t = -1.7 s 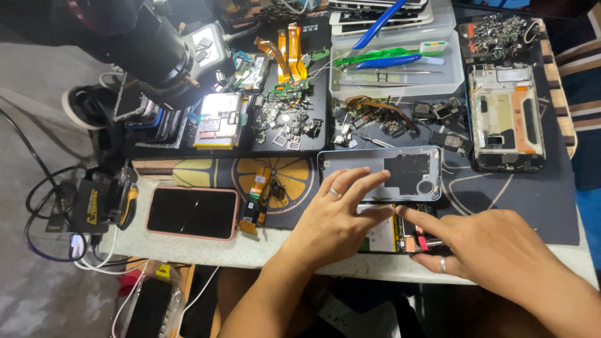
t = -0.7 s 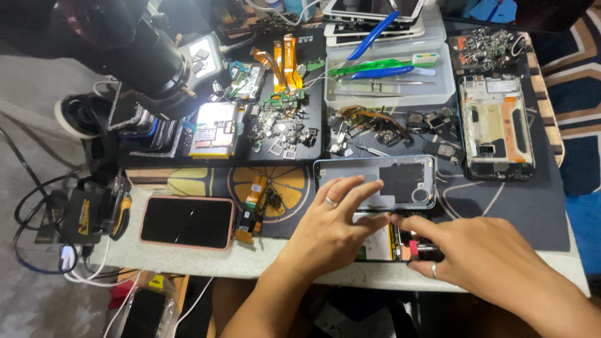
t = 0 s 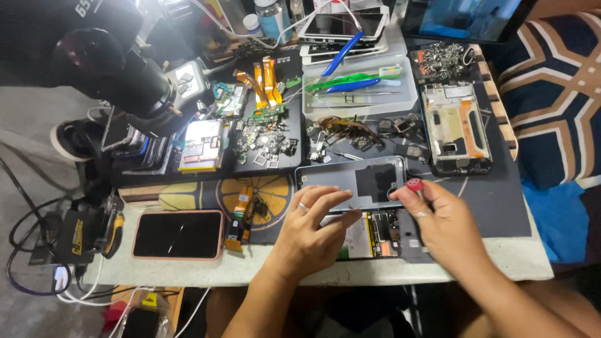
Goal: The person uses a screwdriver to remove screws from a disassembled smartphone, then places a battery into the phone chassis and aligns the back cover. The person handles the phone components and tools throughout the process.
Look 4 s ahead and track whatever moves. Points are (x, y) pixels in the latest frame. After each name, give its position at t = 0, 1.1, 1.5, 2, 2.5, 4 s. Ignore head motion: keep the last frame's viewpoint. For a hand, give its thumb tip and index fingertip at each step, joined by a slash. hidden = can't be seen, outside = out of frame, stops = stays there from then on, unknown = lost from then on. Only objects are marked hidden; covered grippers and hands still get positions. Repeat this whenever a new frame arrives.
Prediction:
red-capped screwdriver: (418, 191) (456, 187) (415, 216) (415, 226) (483, 196) (419, 245)
black motherboard cover plate: (412, 236) (374, 215) (379, 220) (381, 224) (436, 194) (392, 234)
left hand: (346, 226)/(361, 212) (367, 246)/(348, 218) (370, 250)/(351, 220) (369, 253)/(355, 216) (354, 231)/(337, 214) (358, 242)/(356, 230)
right hand: (403, 190)/(396, 195) (419, 195)/(416, 189) (392, 251)/(386, 185) (392, 256)/(382, 205) (432, 226)/(440, 187) (399, 264)/(393, 220)

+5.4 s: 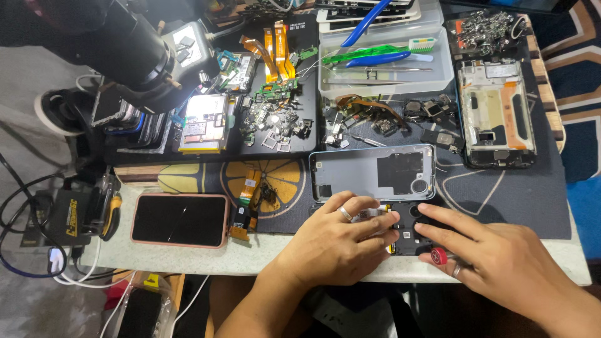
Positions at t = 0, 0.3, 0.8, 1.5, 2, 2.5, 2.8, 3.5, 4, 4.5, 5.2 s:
red-capped screwdriver: (441, 256) (440, 256) (436, 258) (433, 254) (432, 258) (432, 258) (437, 259) (449, 267) (452, 253) (449, 243) (434, 312)
left hand: (381, 252)/(391, 238) (380, 249)/(387, 237) (378, 250)/(387, 239) (378, 252)/(391, 238) (379, 251)/(393, 229) (381, 251)/(397, 232) (381, 253)/(396, 237) (390, 257)/(397, 237) (404, 256)/(395, 242) (404, 248)/(397, 242) (406, 252)/(397, 247)
right hand: (433, 262)/(420, 226) (429, 262)/(422, 228) (426, 263)/(417, 232) (425, 260)/(415, 231) (444, 268)/(414, 228) (437, 264)/(414, 227) (430, 262)/(414, 226) (437, 265)/(427, 229) (424, 257)/(425, 234) (424, 249)/(424, 231) (435, 288)/(427, 257)

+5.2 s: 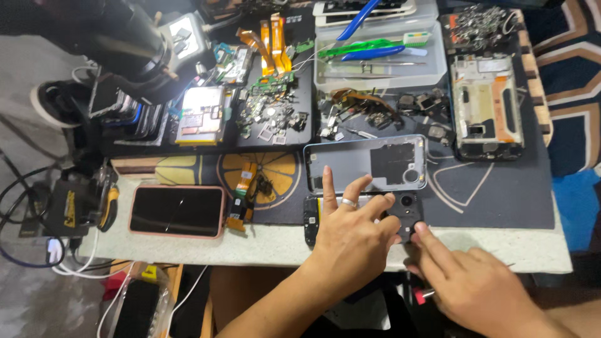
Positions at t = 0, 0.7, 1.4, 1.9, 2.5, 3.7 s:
red-capped screwdriver: (423, 295) (424, 277) (427, 265) (419, 274) (425, 265) (425, 258)
left hand: (396, 236)/(388, 232) (392, 239)/(394, 229) (391, 239)/(389, 231) (396, 237)/(393, 233) (400, 232)/(400, 229) (397, 235)/(397, 230)
right hand: (424, 273)/(417, 243) (421, 258)/(415, 234) (445, 272)/(417, 234) (441, 274)/(416, 237) (439, 267)/(417, 235) (434, 273)/(420, 238)

